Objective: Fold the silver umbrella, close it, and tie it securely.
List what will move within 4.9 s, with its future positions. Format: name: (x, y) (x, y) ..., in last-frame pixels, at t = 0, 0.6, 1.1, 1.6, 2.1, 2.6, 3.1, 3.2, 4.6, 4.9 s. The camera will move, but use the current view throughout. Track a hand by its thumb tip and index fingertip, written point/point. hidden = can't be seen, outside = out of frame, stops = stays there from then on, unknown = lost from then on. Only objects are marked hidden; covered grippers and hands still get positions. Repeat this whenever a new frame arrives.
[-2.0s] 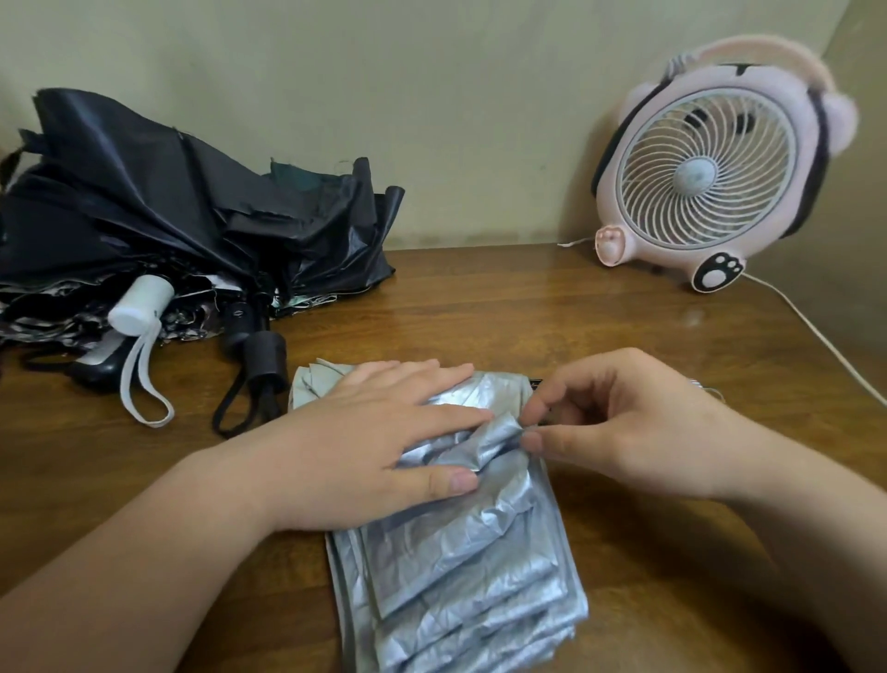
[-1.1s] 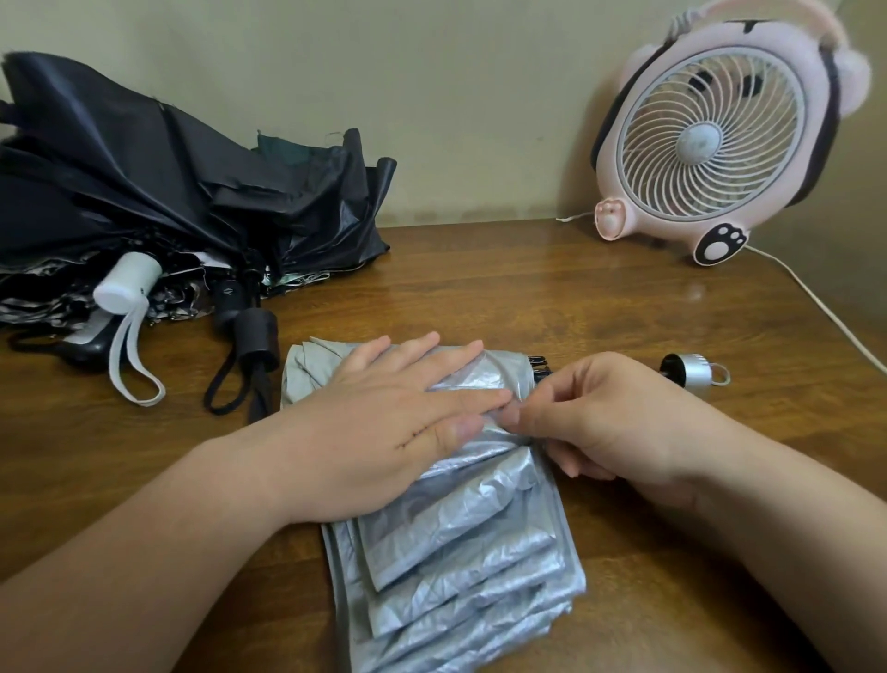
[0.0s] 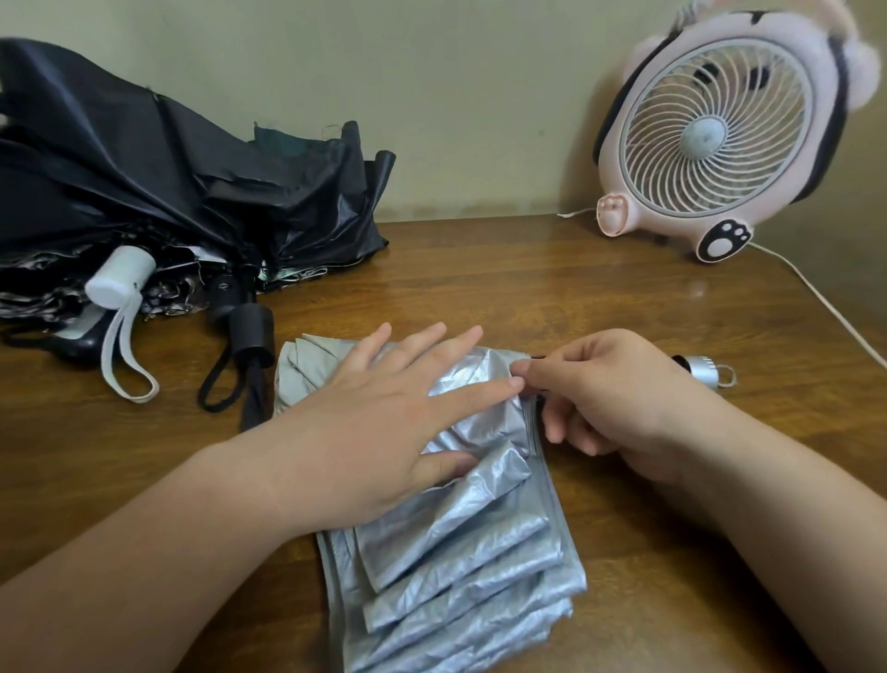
silver folding umbrella: (464, 437) (478, 421) (471, 444) (453, 433) (443, 426) (442, 408) (444, 411) (447, 409) (434, 398) (450, 356)
left hand: (481, 451)/(532, 368) (496, 444)/(539, 424) (508, 450)/(539, 374) (443, 358)/(441, 331) (439, 421)/(423, 366) (437, 413)/(412, 349) (434, 440)/(408, 388) (434, 425)/(392, 386) (422, 431)/(401, 402) (447, 388)/(418, 349)
right hand: (512, 359)/(527, 400) (521, 374)/(536, 403) (520, 449)/(556, 464) (485, 387)/(471, 363) (476, 392)/(492, 368) (447, 345)/(497, 358) (512, 408)/(481, 367) (516, 404)/(487, 369) (452, 404)/(496, 367) (483, 364)/(528, 359)

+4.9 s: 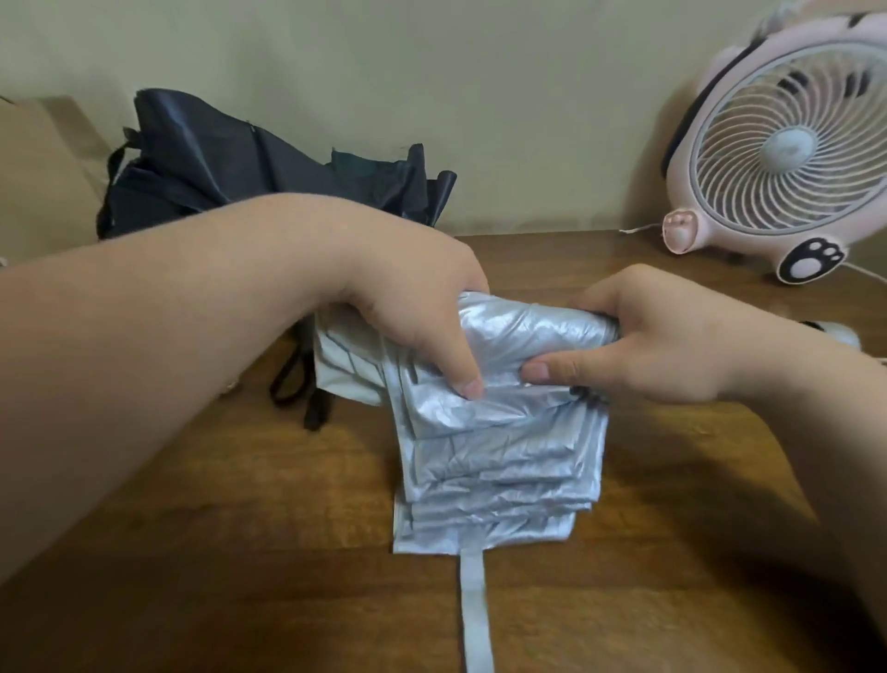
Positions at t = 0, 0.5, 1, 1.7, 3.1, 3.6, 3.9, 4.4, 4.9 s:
silver folding umbrella: (496, 368) (527, 365) (510, 376) (488, 388) (548, 352) (535, 340) (538, 358) (443, 296) (399, 313)
left hand: (492, 398)/(466, 360) (516, 399)/(482, 354) (523, 425)/(492, 371) (462, 428)/(484, 413) (558, 393)/(611, 332) (589, 389)/(596, 324) (576, 430)/(608, 382) (524, 354)/(504, 317) (472, 363)/(446, 364)
right hand: (526, 377)/(575, 376) (557, 366)/(617, 373) (528, 372)/(595, 378) (505, 385)/(545, 380) (591, 197)/(531, 201) (564, 188)/(518, 229) (571, 161)/(471, 204) (391, 52)/(435, 175) (356, 252)/(294, 224)

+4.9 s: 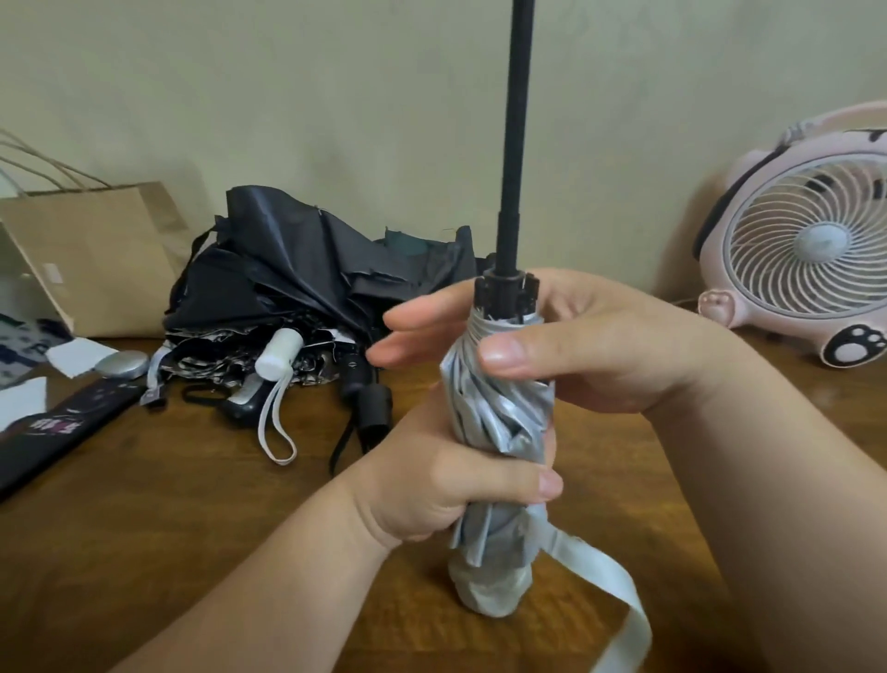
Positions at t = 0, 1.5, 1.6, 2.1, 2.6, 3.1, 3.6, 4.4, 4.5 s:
silver folding umbrella: (499, 416) (455, 407) (459, 375) (371, 368) (368, 374) (410, 379) (411, 353) (425, 366) (434, 372)
left hand: (566, 466)/(538, 464) (511, 445)/(493, 469) (511, 424)/(501, 421) (415, 339)/(391, 355) (387, 326)/(365, 351) (479, 396)/(457, 398) (494, 354)/(487, 379) (481, 347)/(500, 356) (494, 355)/(508, 367)
right hand: (472, 365)/(403, 331) (396, 374)/(417, 329) (412, 331)/(442, 306) (428, 287)/(417, 299) (486, 451)/(482, 489) (455, 609)/(430, 577) (475, 474)/(489, 436) (438, 448)/(458, 475) (455, 463)/(487, 489)

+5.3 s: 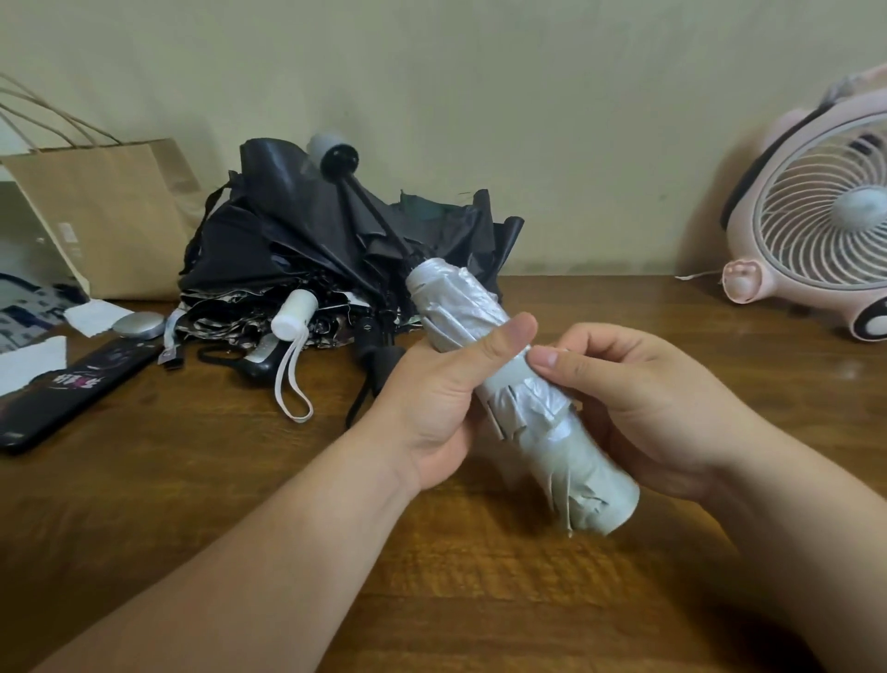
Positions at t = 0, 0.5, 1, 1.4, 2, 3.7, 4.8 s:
silver folding umbrella: (502, 375) (483, 380) (466, 377) (455, 371) (463, 380) (424, 458) (457, 435)
left hand: (543, 323)/(536, 331) (521, 343)/(515, 330) (487, 321)/(469, 319) (475, 336)/(467, 332) (484, 348)/(497, 323) (535, 410)/(509, 436) unknown
right hand: (536, 362)/(559, 387) (490, 391)/(520, 407) (507, 392)/(524, 399) (482, 400)/(508, 405) (483, 417)/(464, 430) (710, 212)/(648, 287) (650, 253)/(591, 347)

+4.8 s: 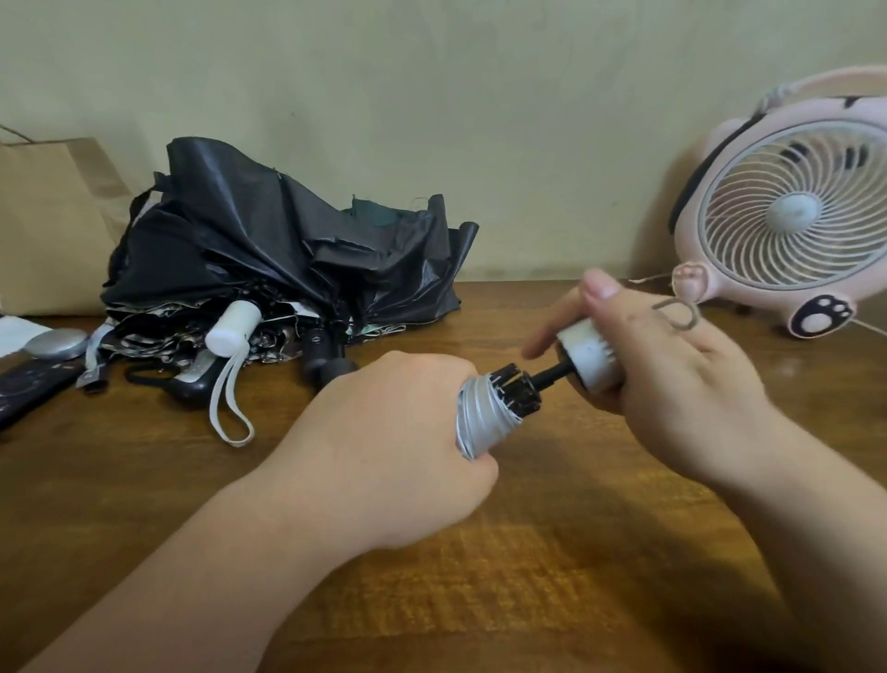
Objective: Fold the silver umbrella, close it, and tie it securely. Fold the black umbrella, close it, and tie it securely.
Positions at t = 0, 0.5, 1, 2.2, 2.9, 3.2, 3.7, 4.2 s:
silver folding umbrella: (402, 458) (397, 462) (396, 456) (382, 372) (391, 356) (424, 380) (536, 302) (560, 309)
right hand: (596, 258)/(541, 356) (536, 310)/(487, 389) (552, 308)/(510, 380) (456, 403)/(464, 449) (430, 405)/(445, 428) (436, 411)/(437, 449) (531, 314)/(550, 336) (550, 311)/(595, 323)

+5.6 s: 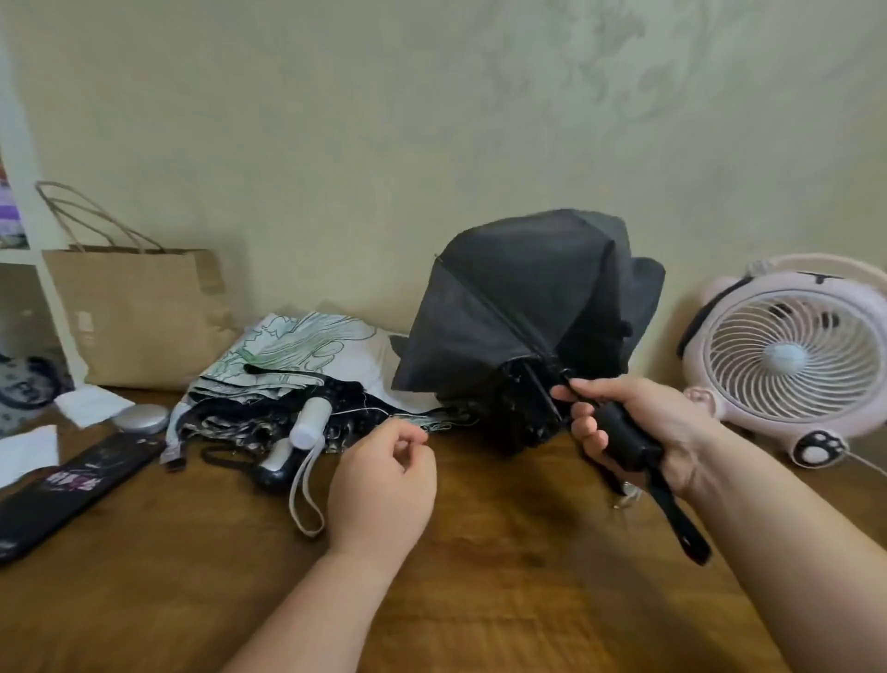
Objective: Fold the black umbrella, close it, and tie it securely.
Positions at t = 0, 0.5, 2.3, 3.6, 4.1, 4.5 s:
black folding umbrella: (534, 319) (598, 288) (627, 354) (590, 456) (535, 512) (517, 506)
left hand: (415, 445)/(428, 448) (449, 444)/(442, 426) (469, 317)/(493, 328) (453, 404)/(494, 504) (387, 457)/(378, 527) (379, 537)/(402, 635)
right hand: (565, 388)/(549, 397) (628, 375)/(625, 397) (811, 415)/(802, 404) (689, 517)/(715, 550) (616, 555)/(638, 552) (592, 518)/(607, 516)

